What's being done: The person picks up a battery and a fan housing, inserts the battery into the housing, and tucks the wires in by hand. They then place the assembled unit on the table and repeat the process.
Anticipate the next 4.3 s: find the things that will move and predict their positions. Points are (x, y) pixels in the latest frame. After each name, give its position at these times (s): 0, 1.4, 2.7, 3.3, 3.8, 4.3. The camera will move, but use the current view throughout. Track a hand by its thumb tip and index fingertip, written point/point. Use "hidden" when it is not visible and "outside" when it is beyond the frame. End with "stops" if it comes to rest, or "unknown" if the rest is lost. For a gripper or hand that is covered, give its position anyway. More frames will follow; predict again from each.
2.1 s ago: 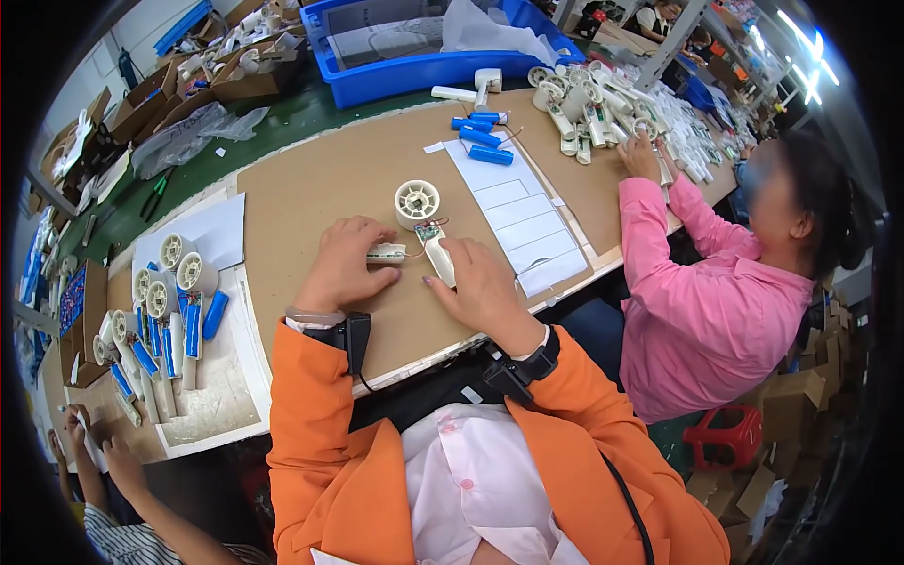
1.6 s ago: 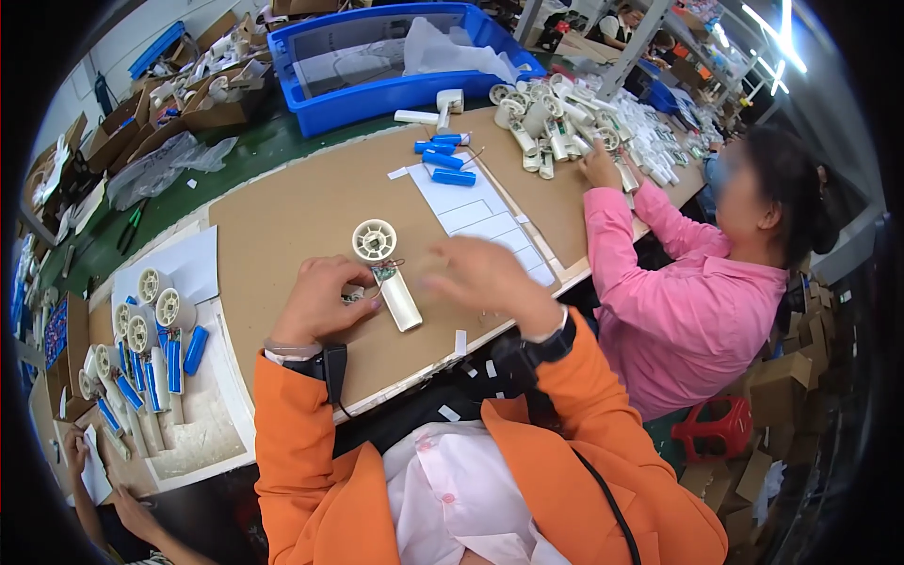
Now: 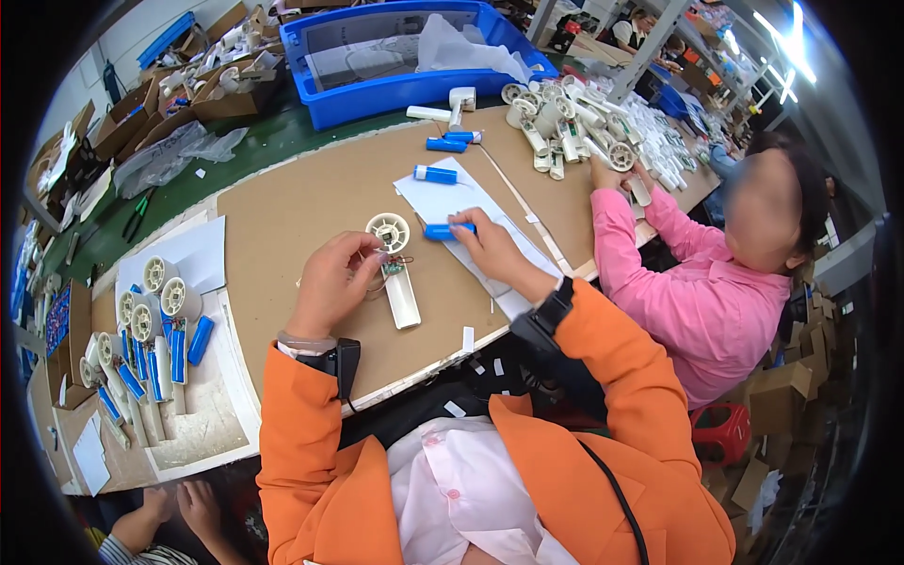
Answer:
blue battery with wires: (448, 232) (383, 251) (384, 251) (388, 258) (382, 251) (391, 249)
left hand: (378, 258)/(377, 246) (383, 253)/(381, 226) (396, 271)/(390, 234) (400, 276)/(400, 234) (393, 269)/(389, 226) (395, 267)/(391, 223)
right hand: (454, 229)/(458, 221) (405, 274)/(415, 240) (416, 273)/(423, 259) (427, 266)/(429, 256) (431, 269)/(425, 265) (428, 270)/(424, 262)

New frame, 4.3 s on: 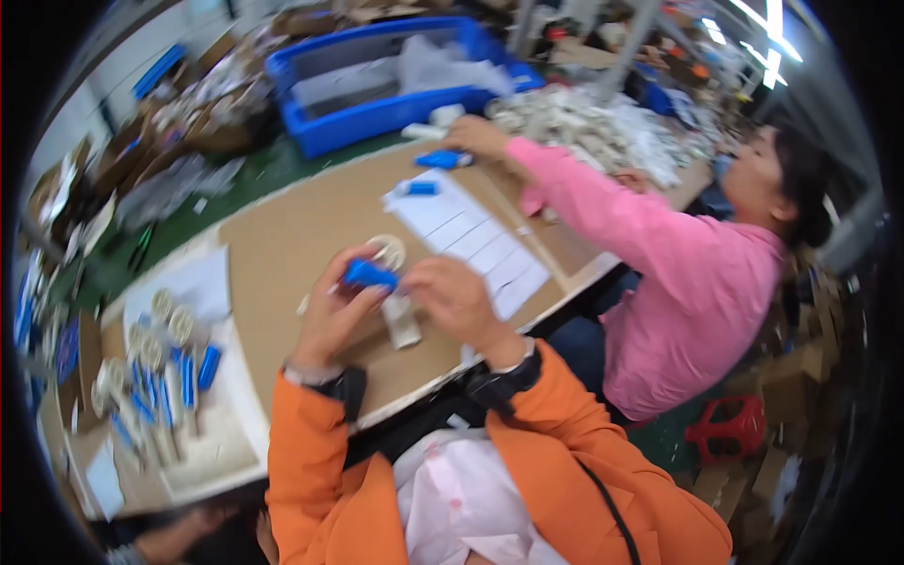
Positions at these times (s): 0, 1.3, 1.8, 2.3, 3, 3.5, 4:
blue battery with wires: (373, 277) (344, 283) (366, 285) (369, 284) (383, 293) (405, 261) (398, 273)
left hand: (381, 293)/(373, 251) (351, 293)/(340, 257) (374, 301)/(365, 255) (380, 299)/(374, 255) (382, 299)/(381, 251) (381, 295)/(377, 279) (394, 305)/(389, 295)
right hand: (412, 292)/(407, 286) (381, 300)/(385, 293) (406, 294)/(404, 284) (407, 293)/(405, 285) (388, 286)/(380, 308) (406, 254)/(394, 270) (396, 270)/(389, 281)

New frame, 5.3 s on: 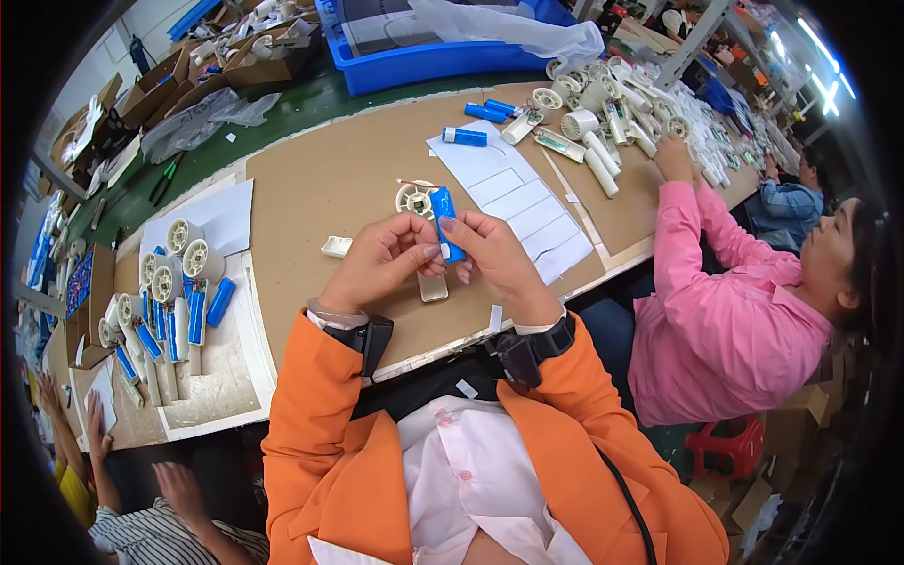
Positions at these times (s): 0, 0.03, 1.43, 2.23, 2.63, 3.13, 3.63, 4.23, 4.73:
blue battery with wires: (446, 225) (446, 225) (452, 217) (454, 218) (451, 218) (451, 219) (498, 221) (503, 257) (477, 285)
left hand: (433, 249)/(432, 243) (433, 249)/(432, 244) (435, 250)/(435, 253) (435, 250)/(434, 253) (435, 251)/(432, 252) (426, 251)/(424, 249) (438, 271)/(433, 269) (471, 337)/(472, 330) (472, 272)/(469, 257)
right hand: (443, 223)/(432, 232) (443, 223)/(433, 232) (436, 225)/(455, 227) (443, 220)/(449, 227) (435, 224)/(452, 228) (446, 218)/(441, 222) (507, 219)/(478, 203) (506, 260)/(492, 238) (488, 286)/(495, 262)

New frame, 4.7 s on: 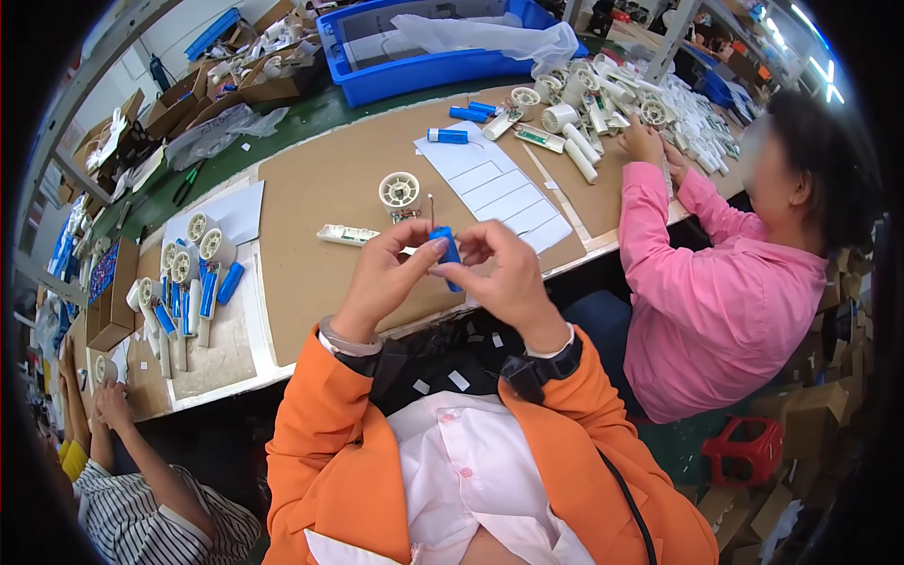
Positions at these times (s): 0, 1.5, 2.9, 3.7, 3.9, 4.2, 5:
blue battery with wires: (448, 258) (431, 251) (417, 248) (419, 254) (422, 257) stops
left hand: (441, 245)/(442, 234) (408, 215)/(412, 163) (407, 220)/(418, 176) (417, 241)/(415, 177) (418, 238)/(413, 176) (418, 237)/(414, 177) (423, 246)/(414, 177)
right hand: (458, 258)/(464, 237) (440, 277)/(433, 230) (427, 274)/(422, 229) (423, 272)/(422, 226) (438, 263)/(431, 227) (435, 289)/(424, 268) (445, 235)/(448, 231)

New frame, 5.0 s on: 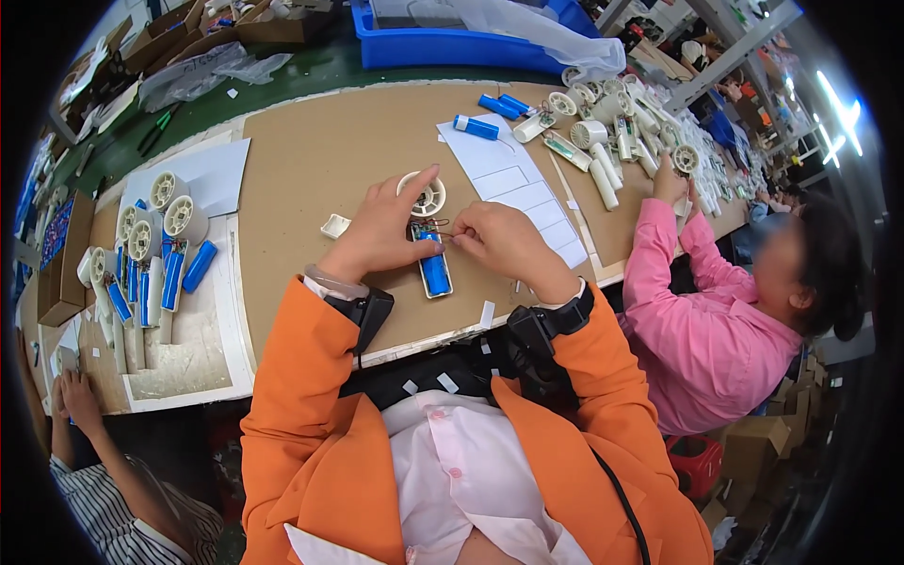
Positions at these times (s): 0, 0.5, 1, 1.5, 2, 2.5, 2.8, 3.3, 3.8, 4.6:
white handle cover with circuit board: (338, 227) (338, 227) (338, 227) (338, 227) (338, 227) (338, 227) (338, 227) (338, 227) (338, 227) (333, 254)
blue battery with wires: (434, 264) (433, 265) (433, 266) (433, 267) (433, 267) (433, 267) (429, 266) (428, 264) (422, 266) (417, 249)
right hand: (459, 240)/(461, 235) (445, 227)/(443, 223) (454, 232)/(450, 224) (453, 228)/(447, 221) (453, 229)/(452, 222) (456, 236)/(446, 225) (447, 242)/(439, 229) (442, 225)/(440, 224) (428, 230)/(428, 234) (496, 312)/(485, 302)

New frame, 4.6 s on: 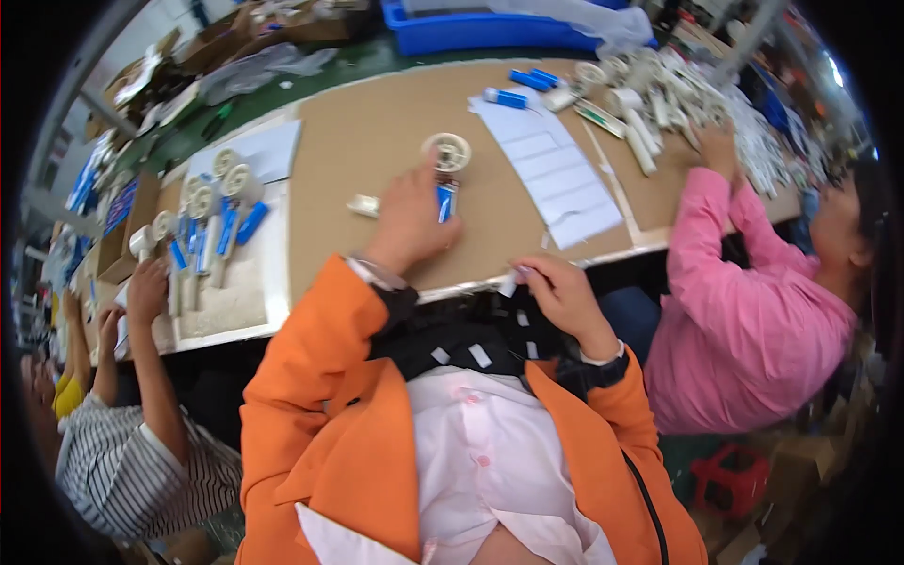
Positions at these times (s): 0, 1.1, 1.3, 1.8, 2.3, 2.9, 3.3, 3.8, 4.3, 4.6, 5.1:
white fan housing: (446, 181) (255, 187) (221, 202) (229, 194) stops
white handle cover with circuit board: (366, 206) hidden hidden (209, 258) stops
blue battery with wires: (445, 205) (253, 201) (219, 214) (225, 221) stops
white fan housing: (575, 88) (575, 88) (575, 88) (575, 88) (582, 91) (584, 101) (467, 121) (426, 182) (430, 184) stops
white handle cover with circuit board: (600, 119) (600, 119) (600, 119) (600, 119) hidden hidden hidden (482, 209) (422, 262) stops
left hand: (450, 214)/(431, 148) (259, 208)/(234, 177) (230, 216)/(206, 186) (367, 171)/(354, 124) (418, 172)/(421, 140) (412, 170)/(419, 140) (405, 172)/(395, 127) (422, 183)/(408, 135) (427, 185)/(418, 134) (427, 187)/(418, 136) (423, 167)/(406, 131)
right hand: (526, 273)/(516, 263) (524, 274)/(519, 268) (509, 273)/(504, 267) (550, 195)/(547, 174) (565, 108)/(571, 105) (583, 112)/(588, 119) (487, 145)/(488, 148) (479, 220)/(466, 193) (458, 243)/(449, 230) (459, 234)/(449, 223) (524, 117)/(521, 104)

